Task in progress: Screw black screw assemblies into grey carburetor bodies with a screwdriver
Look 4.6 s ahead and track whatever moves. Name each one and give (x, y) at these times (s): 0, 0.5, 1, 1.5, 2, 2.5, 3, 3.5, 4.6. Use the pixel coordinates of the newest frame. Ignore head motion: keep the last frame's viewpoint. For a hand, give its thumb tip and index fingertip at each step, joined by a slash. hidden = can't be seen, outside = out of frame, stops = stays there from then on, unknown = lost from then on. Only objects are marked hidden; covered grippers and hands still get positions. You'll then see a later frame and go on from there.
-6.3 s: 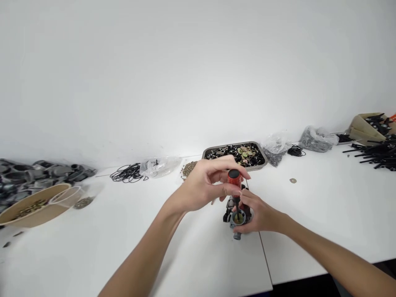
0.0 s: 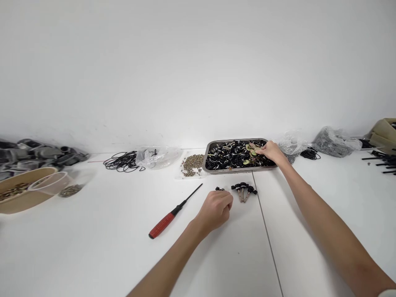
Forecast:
bunch of brass discs: (259, 149) (263, 150) (245, 152) (223, 174) (220, 175) (220, 176) (218, 175) hidden (217, 175)
left hand: (219, 207)/(224, 213) (218, 205)/(223, 211) (225, 185)/(228, 181) (228, 178)/(228, 181) (224, 176)/(225, 177) (224, 177)/(224, 181) (224, 180)/(225, 180) (229, 179)/(231, 177) (220, 174)/(221, 176)
right hand: (256, 152)/(263, 154) (261, 151)/(268, 152) (242, 149)/(248, 154) (221, 175)/(222, 177) (220, 172)/(218, 179) (216, 172)/(214, 178) (233, 184)/(218, 178) (233, 186)/(224, 182) (218, 177)/(220, 183)

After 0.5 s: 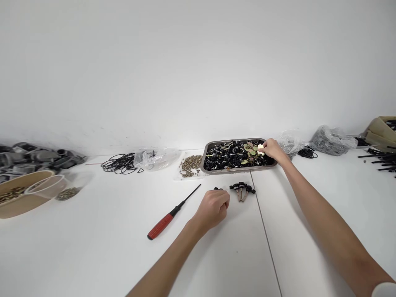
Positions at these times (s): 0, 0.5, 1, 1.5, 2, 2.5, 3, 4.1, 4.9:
bunch of brass discs: (261, 149) (243, 152) (221, 174) (218, 175) (218, 176) (217, 175) hidden (215, 175) (211, 174)
left hand: (217, 205)/(221, 211) (223, 185)/(226, 180) (226, 178)/(226, 180) (221, 176)/(223, 177) (222, 177)/(222, 181) (222, 179)/(223, 179) (226, 178)/(229, 177) (217, 174)/(219, 175) (214, 172)/(214, 173)
right hand: (259, 151)/(265, 151) (240, 149)/(246, 153) (220, 175)/(220, 177) (218, 172)/(216, 179) (214, 172)/(212, 178) (231, 183)/(216, 178) (231, 186)/(222, 181) (216, 177)/(219, 183) (252, 149)/(251, 150)

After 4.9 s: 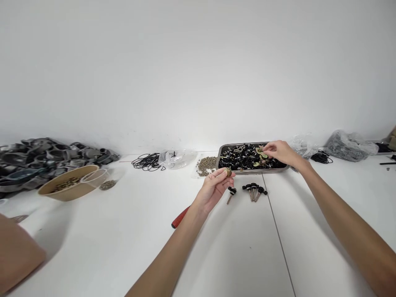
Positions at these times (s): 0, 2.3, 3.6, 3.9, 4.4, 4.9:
bunch of brass discs: (227, 172) (234, 181) (231, 178) (231, 177) (231, 177) (234, 176)
left hand: (230, 171)/(229, 172) (237, 180)/(234, 184) (237, 177)/(233, 181) stops
right hand: (264, 151)/(263, 152) (231, 184)/(232, 185) (262, 162)/(263, 163) (262, 163)/(263, 167) (266, 158)/(263, 159) (238, 172)/(237, 173)

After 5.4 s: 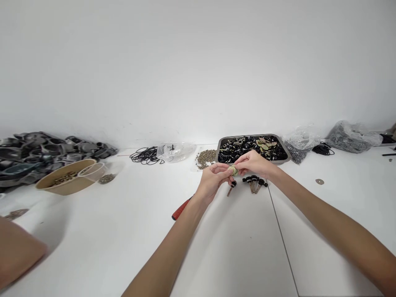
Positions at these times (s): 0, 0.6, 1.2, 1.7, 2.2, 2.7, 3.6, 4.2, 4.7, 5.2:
left hand: (238, 169)/(230, 168) (233, 168)/(235, 168) (230, 165)/(225, 171) (231, 166)/(228, 173) (234, 170)/(239, 167) (229, 166)/(227, 165) (231, 165)/(233, 170) (232, 166)/(235, 172) (231, 165)/(234, 172) (237, 168)/(239, 165)
right hand: (233, 168)/(233, 168) (231, 166)/(233, 162) (228, 172)/(223, 163) (231, 175)/(224, 165) (232, 180)/(229, 171) (225, 173)/(219, 166) (226, 171)/(227, 178) (228, 169)/(222, 174) (227, 170)/(231, 176) (234, 174)/(236, 177)

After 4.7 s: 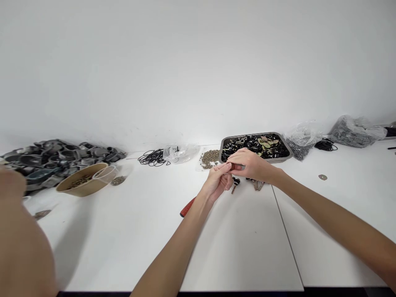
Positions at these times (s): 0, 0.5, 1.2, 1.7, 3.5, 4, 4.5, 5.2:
bunch of brass discs: hidden (240, 168) (280, 167) (304, 166) (297, 173) stops
left hand: (234, 163)/(237, 170) (239, 166)/(241, 163) (238, 165)/(238, 162) (237, 165)/(236, 163) (220, 161)/(220, 160) unknown

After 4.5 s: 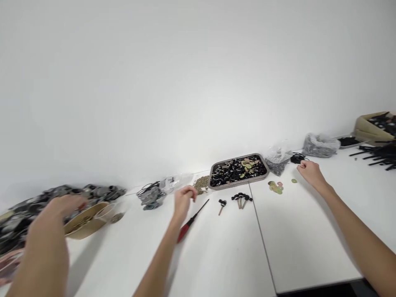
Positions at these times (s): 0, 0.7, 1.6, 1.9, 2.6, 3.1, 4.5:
grey carburetor body: (152, 196) (156, 193) (246, 224) (256, 226) (232, 229) (244, 229) (243, 227)
black screw assembly: (222, 205) (222, 205) (222, 205) (222, 205) (222, 205) (222, 205) (213, 233)
left hand: (195, 189)/(197, 192) (165, 195)/(154, 193) (251, 224)/(247, 214) (258, 233)/(256, 215) (228, 237)/(228, 214) (231, 229)/(237, 204) (212, 229)/(207, 232)
right hand: (299, 168)/(304, 170) (295, 175)/(294, 176) (291, 168)/(291, 172) (291, 169)/(291, 172) (290, 175)/(290, 176) (290, 175)/(291, 178) (249, 258)/(232, 208)

